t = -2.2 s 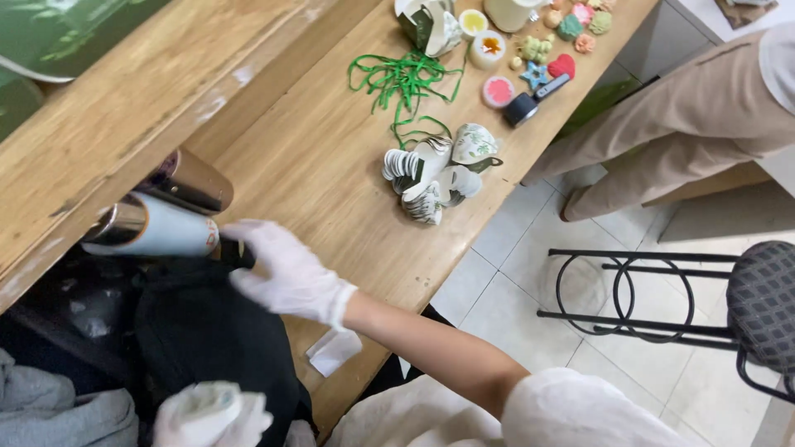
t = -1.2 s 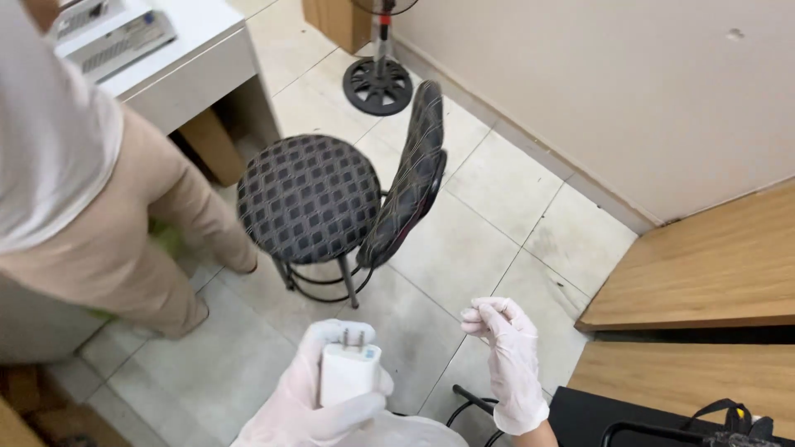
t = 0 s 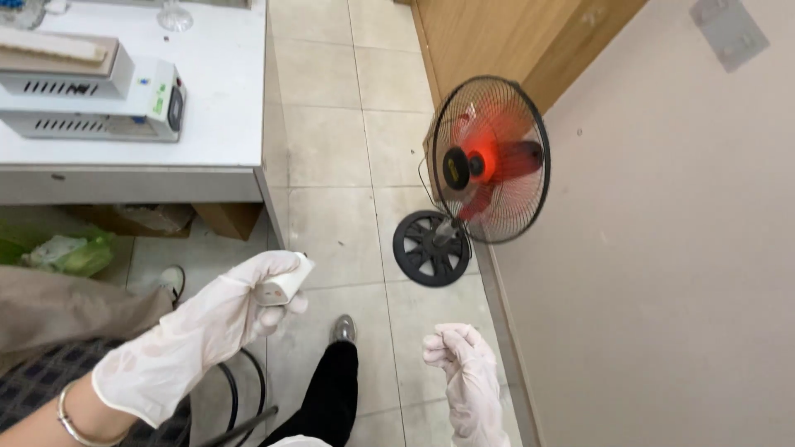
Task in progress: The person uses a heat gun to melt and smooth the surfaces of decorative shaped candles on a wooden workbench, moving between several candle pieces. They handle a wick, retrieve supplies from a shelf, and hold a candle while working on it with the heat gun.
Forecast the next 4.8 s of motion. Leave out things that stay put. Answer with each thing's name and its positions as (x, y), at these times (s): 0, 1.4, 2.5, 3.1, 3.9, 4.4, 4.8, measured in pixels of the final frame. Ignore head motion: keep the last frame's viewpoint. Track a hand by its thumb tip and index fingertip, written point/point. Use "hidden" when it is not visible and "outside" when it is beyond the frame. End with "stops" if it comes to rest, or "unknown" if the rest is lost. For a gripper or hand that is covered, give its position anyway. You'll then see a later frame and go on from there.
white USB charger block: (286, 281) outside outside outside outside outside outside
left hand: (285, 255)/(300, 272) outside outside outside outside outside outside
right hand: (452, 330)/(441, 328) outside outside outside outside outside outside

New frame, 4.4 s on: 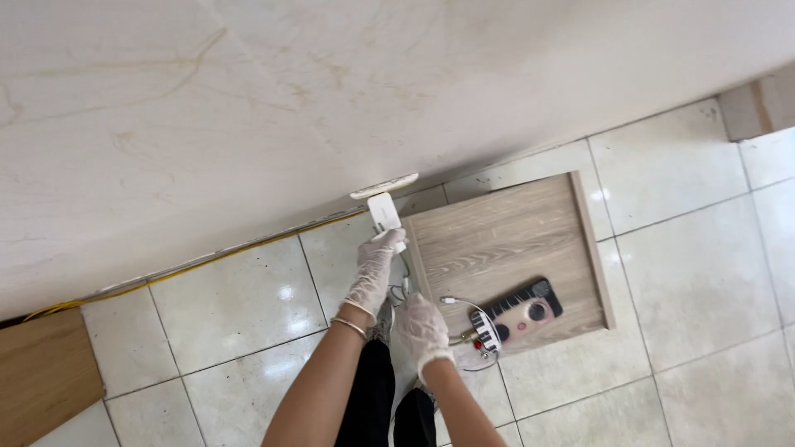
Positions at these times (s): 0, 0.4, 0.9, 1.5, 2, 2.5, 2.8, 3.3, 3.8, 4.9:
white USB charger block: (395, 242) (463, 387) hidden hidden hidden hidden hidden hidden hidden hidden
white charging cable: (478, 325) (489, 405) outside outside outside outside outside outside outside outside
left hand: (401, 234)/(403, 233) (456, 368)/(466, 384) unknown
right hand: (413, 316)/(415, 315) outside outside unknown

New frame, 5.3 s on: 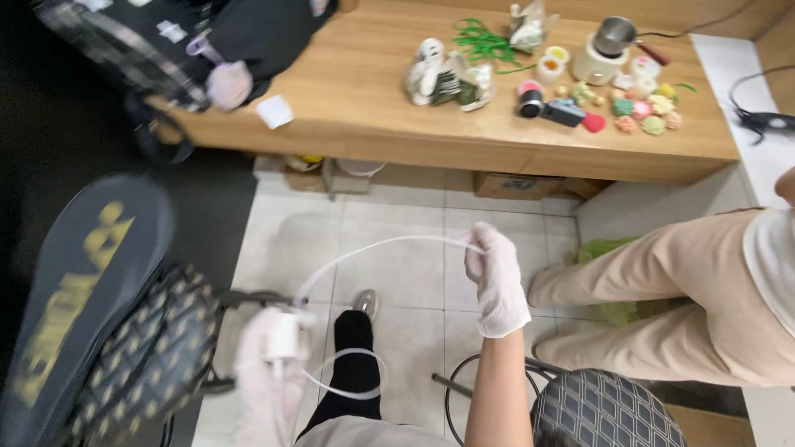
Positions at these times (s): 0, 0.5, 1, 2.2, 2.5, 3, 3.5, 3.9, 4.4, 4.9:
white USB charger block: (281, 335) (372, 60) (550, 114) (539, 109) (536, 111) (525, 35) outside outside outside outside
white charging cable: (354, 252) (442, 82) (498, 88) (554, 115) (542, 114) (545, 72) outside outside (761, 43) (780, 29)
dark handheld fan: (549, 109) (549, 109) (547, 102) (543, 109) (540, 105) (567, 73) hidden hidden hidden hidden
left hand: (269, 309)/(290, 312) (372, 44)/(384, 60) (567, 114)/(547, 123) (550, 113)/(537, 108) (549, 114)/(538, 105) (540, 35)/(527, 42) outside outside outside outside
right hand: (490, 223)/(475, 238) (528, 171)/(525, 174) (584, 84)/(586, 86) (562, 111)/(561, 108) (560, 107)/(556, 108) (624, 67)/(626, 59) outside outside outside outside

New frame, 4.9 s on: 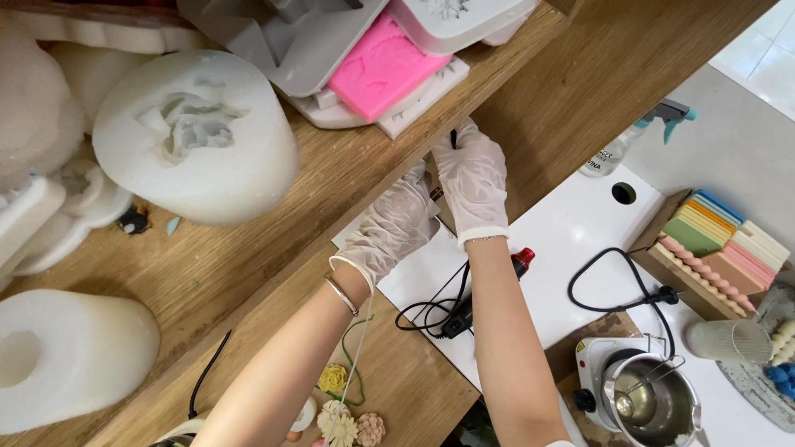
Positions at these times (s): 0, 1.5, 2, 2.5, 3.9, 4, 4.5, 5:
white USB charger block: (427, 202) (461, 138) hidden hidden (453, 143) (446, 151) (448, 163) hidden
white charging cable: (360, 341) (424, 366) (392, 367) (396, 363) (393, 360) (390, 361) (404, 351) (388, 284)
black heat gun plug and cord: (453, 137) (454, 252) stops
left hand: (435, 214)/(422, 160) (358, 329)/(338, 283) unknown
right hand: (442, 134)/(453, 122) (453, 141)/(495, 105) (452, 136)/(467, 116) (455, 123)/(465, 110) (451, 143)/(474, 111) (461, 131)/(480, 118) (467, 125)/(467, 138) (470, 126)/(474, 128)

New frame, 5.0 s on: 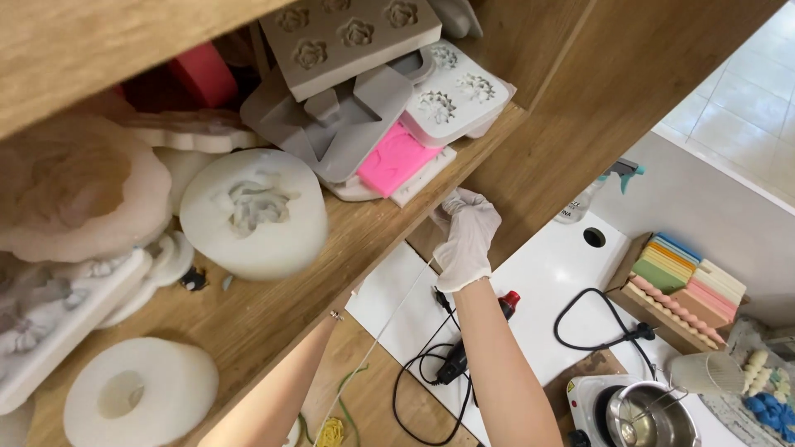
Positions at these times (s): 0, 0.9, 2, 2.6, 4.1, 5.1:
white charging cable: (379, 333) outside outside outside outside outside
left hand: (405, 187)/(396, 162) outside outside outside outside outside
right hand: (446, 189)/(449, 190) outside outside outside outside outside

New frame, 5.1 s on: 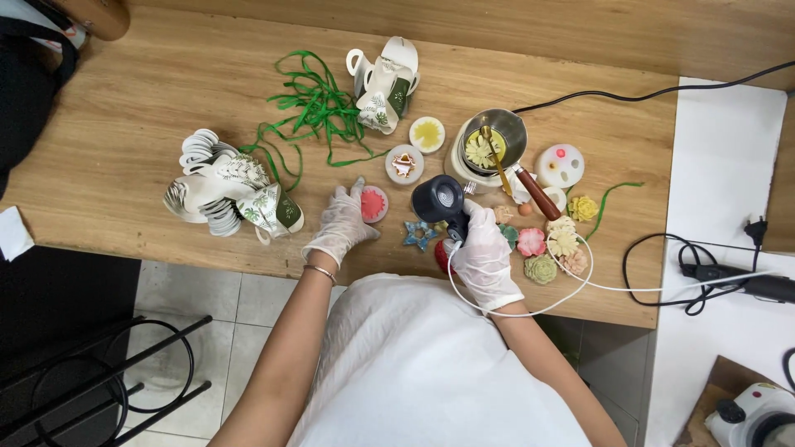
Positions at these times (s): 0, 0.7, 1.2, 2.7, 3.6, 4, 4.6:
white charging cable: (584, 282) (573, 274) (570, 275) (530, 288) (568, 277) (567, 270) (549, 278)
dark handheld fan: (448, 211) (429, 215) (424, 217) (429, 255) (444, 229) (440, 223) (429, 221)
round mold with pink wax: (370, 204) (387, 225) stops
left hand: (378, 238)/(357, 177) (390, 254)/(378, 196) (386, 258)/(375, 198) (378, 246)/(371, 205) (383, 226)/(377, 211) (382, 226)/(379, 210) (377, 231)/(376, 209)
right hand: (449, 238)/(466, 201) (437, 243)/(446, 211) (435, 243)/(442, 213) (411, 278)/(430, 262) (432, 254)/(448, 237) (428, 250)/(445, 231) (415, 247)/(435, 230)

